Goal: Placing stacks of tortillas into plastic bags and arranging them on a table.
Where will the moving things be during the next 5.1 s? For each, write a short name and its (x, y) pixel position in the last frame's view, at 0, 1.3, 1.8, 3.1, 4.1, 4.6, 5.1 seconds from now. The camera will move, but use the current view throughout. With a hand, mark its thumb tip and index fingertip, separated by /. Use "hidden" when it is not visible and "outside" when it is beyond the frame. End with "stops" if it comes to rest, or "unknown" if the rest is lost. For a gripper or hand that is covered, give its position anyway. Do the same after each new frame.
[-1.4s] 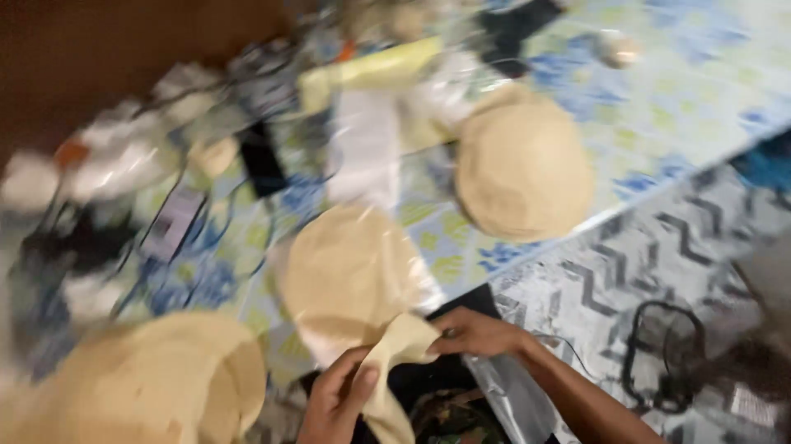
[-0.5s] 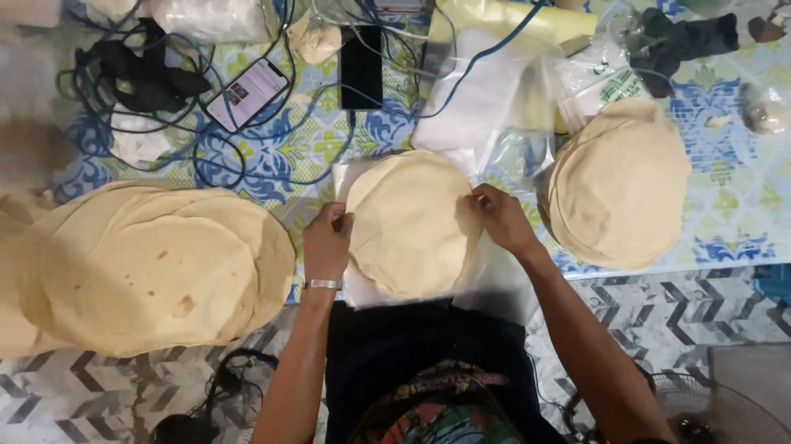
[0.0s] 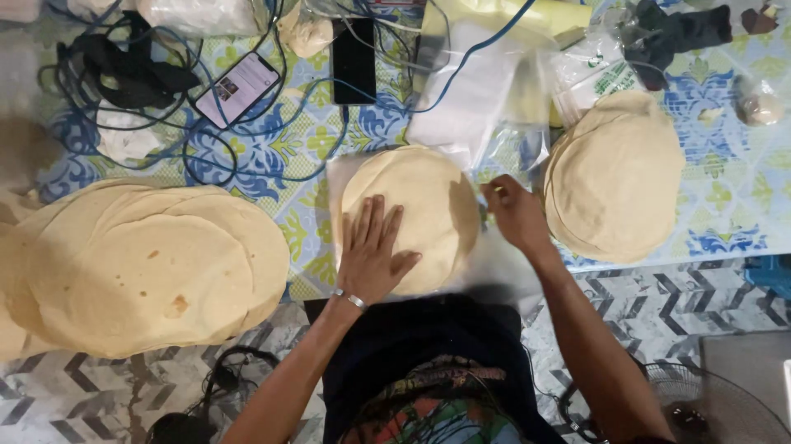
clear plastic sheet: (507, 269) (398, 311) (419, 256) (411, 229) stops
pale round tortilla: (618, 181) (618, 181) (618, 181) (618, 181) (618, 181) (631, 188) (665, 208)
left hand: (420, 254)/(398, 208) (419, 280)/(419, 271) (352, 227)/(353, 222) (420, 254)/(402, 213) (400, 271)/(380, 230) (401, 297)/(389, 275) (421, 299)/(417, 278)
right hand: (485, 191)/(489, 191) (438, 277)/(422, 259) (461, 206)/(462, 204) (472, 221)/(470, 224) (463, 220)/(482, 178) (572, 217)/(583, 205) (699, 191)/(704, 194)

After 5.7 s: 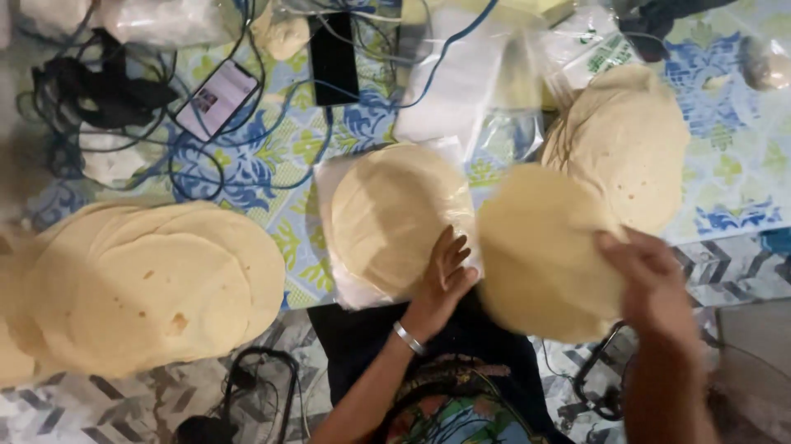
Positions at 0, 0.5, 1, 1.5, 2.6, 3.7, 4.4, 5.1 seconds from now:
pale round tortilla: (550, 253) (419, 264) (395, 220) stops
clear plastic sheet: hidden hidden hidden hidden (484, 201) (433, 344) (398, 235) (405, 213)
clear plastic sheet: hidden hidden hidden hidden (508, 202) (543, 320) (497, 225) (505, 211)
left hand: (467, 271)/(453, 242) (367, 277)/(363, 258) (325, 225)/(317, 206) (398, 233)/(382, 197) (450, 202)/(455, 191) (414, 301)/(439, 305) (326, 201)/(325, 200) (324, 195)/(316, 189)
right hand: (609, 235)/(611, 233) (477, 213)/(456, 211) (454, 191)/(466, 188) (413, 220)/(419, 176) (486, 237)/(491, 235) (537, 322)/(489, 240) (452, 166)/(452, 174) (447, 136)/(446, 142)

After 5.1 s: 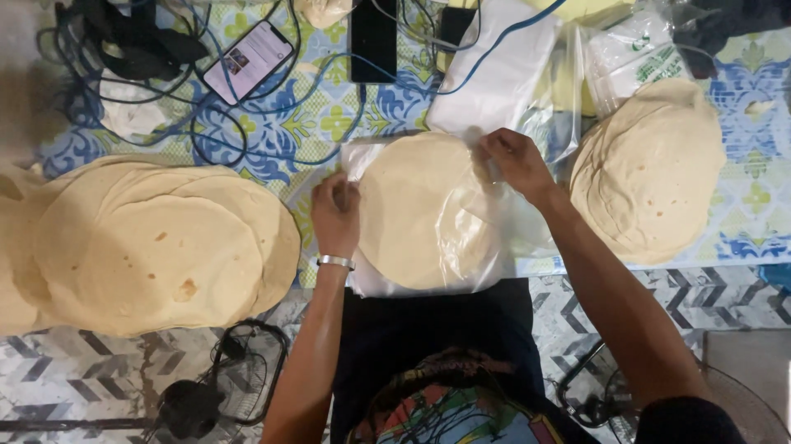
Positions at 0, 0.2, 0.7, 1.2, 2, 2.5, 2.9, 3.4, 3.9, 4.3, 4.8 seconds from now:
clear plastic sheet: (534, 228) (535, 244) (599, 273) (598, 274) (590, 279) (598, 276) (606, 277) (605, 279) (620, 277) (599, 255) (616, 275)
pale round tortilla: (648, 178) (648, 178) (648, 178) (648, 178) (648, 178) (648, 178) (647, 191) (645, 193) (645, 194) (650, 183) (670, 195)
left hand: (353, 188)/(344, 181) (334, 214)/(326, 198) (291, 83)/(267, 52) (254, 76)/(231, 67) (358, 175)/(352, 153) (419, 307)/(420, 293) (425, 303)/(427, 289) (442, 317)/(445, 304) (438, 307)/(439, 293) (451, 307)/(454, 295) (461, 300)/(466, 285)
right hand: (486, 143)/(483, 149) (508, 169)/(514, 168) (595, 198)/(618, 192) (592, 211)/(618, 194) (592, 221)/(599, 203) (589, 212)/(601, 192) (623, 198)/(633, 197) (611, 206)/(619, 197) (618, 203)/(629, 204) (606, 184)/(617, 186) (661, 196)/(662, 199)

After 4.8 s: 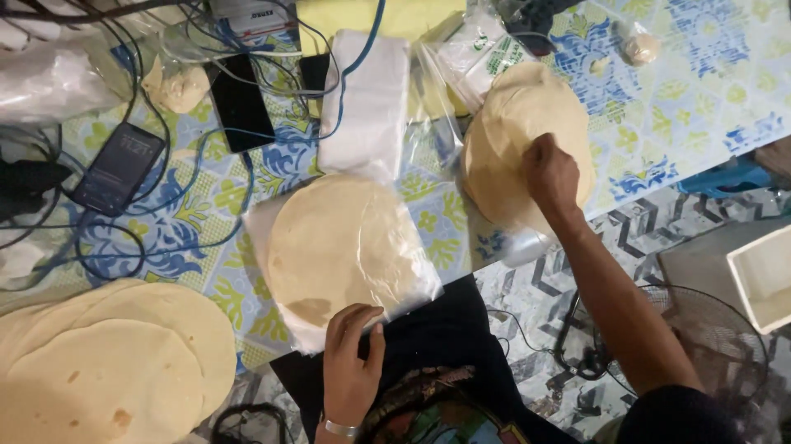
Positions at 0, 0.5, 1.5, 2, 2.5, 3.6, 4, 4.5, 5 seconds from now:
clear plastic sheet: (522, 234) (637, 191) (606, 239) (588, 265) (429, 298) (371, 316) (371, 289) (321, 292) (339, 298)
pale round tortilla: (529, 150) (620, 126) (532, 171) (449, 225) (330, 271) (317, 257) stops
left hand: (378, 327)/(377, 311) (409, 322)/(407, 308) (510, 177)/(496, 175) (365, 263)/(365, 250) (269, 291)/(246, 278) (300, 319)/(314, 294) (323, 308)/(274, 271) (267, 308)/(244, 270) (263, 310)/(248, 275)
right hand: (524, 153)/(527, 154) (665, 126)/(653, 122) (458, 131)/(448, 121) (543, 184)/(531, 153) (376, 229)/(389, 230) (393, 276)/(387, 267) (390, 254)/(394, 256) (347, 223)/(339, 213) (369, 266)/(357, 239)

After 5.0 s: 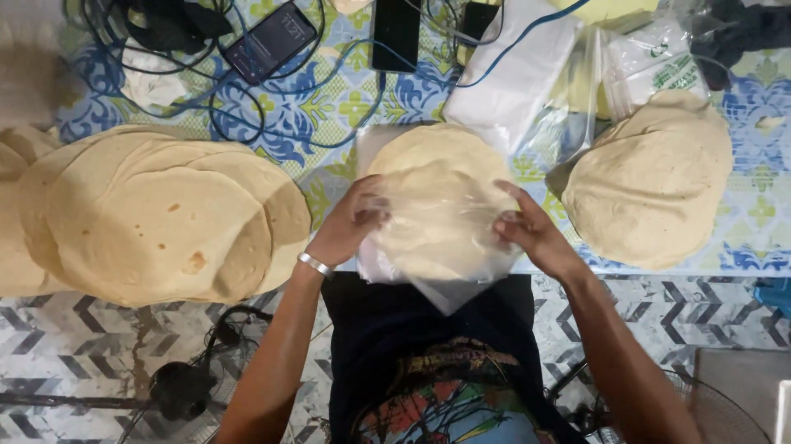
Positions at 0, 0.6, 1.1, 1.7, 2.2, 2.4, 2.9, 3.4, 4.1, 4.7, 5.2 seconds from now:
clear plastic sheet: (445, 244) (442, 244) (440, 213) (442, 199) (442, 199) (442, 199) (442, 199) hidden hidden hidden hidden
tortilla with dark spots: (648, 185) (648, 185) (648, 185) (648, 185) (699, 204) (737, 262) (460, 252) (450, 205) (461, 183) stops
clear plastic sheet: hidden hidden hidden hidden hidden hidden hidden hidden hidden (554, 129) (572, 61)
left hand: (384, 218)/(383, 181) (376, 203)/(367, 169) (374, 166)/(360, 140) (367, 173)/(344, 151) (457, 257)/(459, 240) (496, 274)/(497, 250) (400, 258)/(397, 239) (383, 198)/(377, 192) (459, 220)/(456, 178) (537, 161)/(550, 135) (548, 100)/(549, 88)
right hand: (494, 230)/(490, 200) (521, 183)/(517, 187) (517, 156)/(512, 163) (529, 159)/(529, 147) (667, 222)/(673, 214) outside/(764, 237) (508, 231)/(500, 225) (507, 190)/(518, 186) (517, 209)/(531, 174) (535, 213)/(562, 193) (542, 208)/(560, 195)

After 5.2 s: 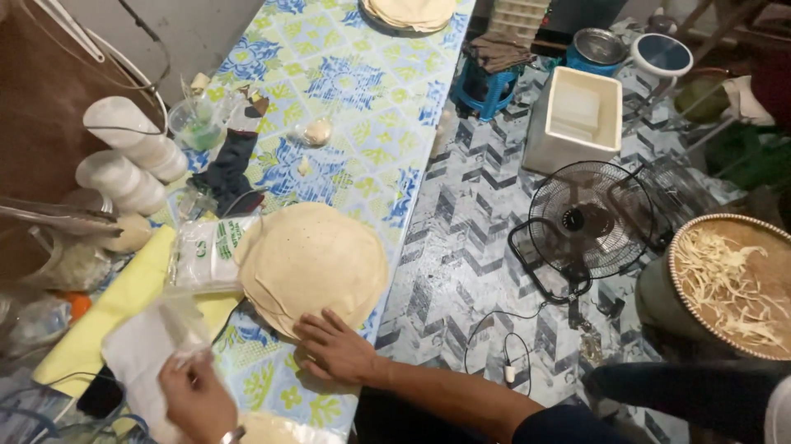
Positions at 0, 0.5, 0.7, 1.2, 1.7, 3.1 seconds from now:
clear plastic sheet: (173, 335) (266, 404) (304, 407) outside outside outside
clear plastic sheet: hidden hidden (349, 367) (413, 400) (367, 414) (335, 343)
right hand: (307, 364)/(302, 342) (314, 374)/(318, 373) (382, 280)/(374, 278) (366, 434)/(294, 375) (270, 418)/(282, 420) (308, 318)/(314, 298)

